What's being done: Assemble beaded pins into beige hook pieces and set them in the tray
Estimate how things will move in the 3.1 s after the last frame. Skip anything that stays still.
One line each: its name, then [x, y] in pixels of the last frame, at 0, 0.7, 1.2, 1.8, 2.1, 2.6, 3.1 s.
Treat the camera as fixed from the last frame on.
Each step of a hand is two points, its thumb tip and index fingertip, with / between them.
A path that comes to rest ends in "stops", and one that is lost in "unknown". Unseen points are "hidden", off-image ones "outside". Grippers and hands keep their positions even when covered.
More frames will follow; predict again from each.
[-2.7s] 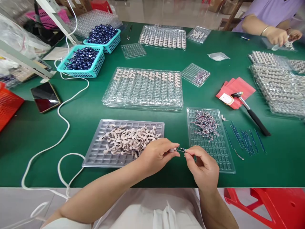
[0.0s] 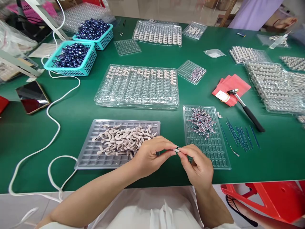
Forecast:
left hand: [174, 153]/[177, 150] [173, 153]/[177, 151] [175, 154]/[177, 152] [175, 155]/[176, 149] [139, 144]/[142, 137] [105, 166]/[111, 147] [146, 195]/[145, 175]
right hand: [181, 155]/[179, 152] [181, 155]/[179, 152] [182, 155]/[180, 154] [181, 155]/[178, 153] [182, 161]/[182, 147] [203, 174]/[196, 164] [208, 183]/[204, 183]

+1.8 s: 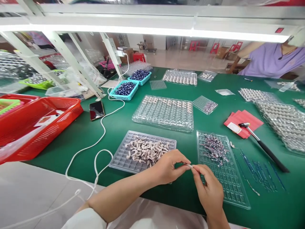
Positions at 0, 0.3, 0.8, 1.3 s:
left hand: [190, 168]/[191, 164] [166, 151]/[166, 147] [139, 164]/[143, 151] [163, 200]/[161, 185]
right hand: [194, 171]/[192, 168] [196, 176]/[196, 163] [215, 192]/[208, 182] [221, 205]/[216, 206]

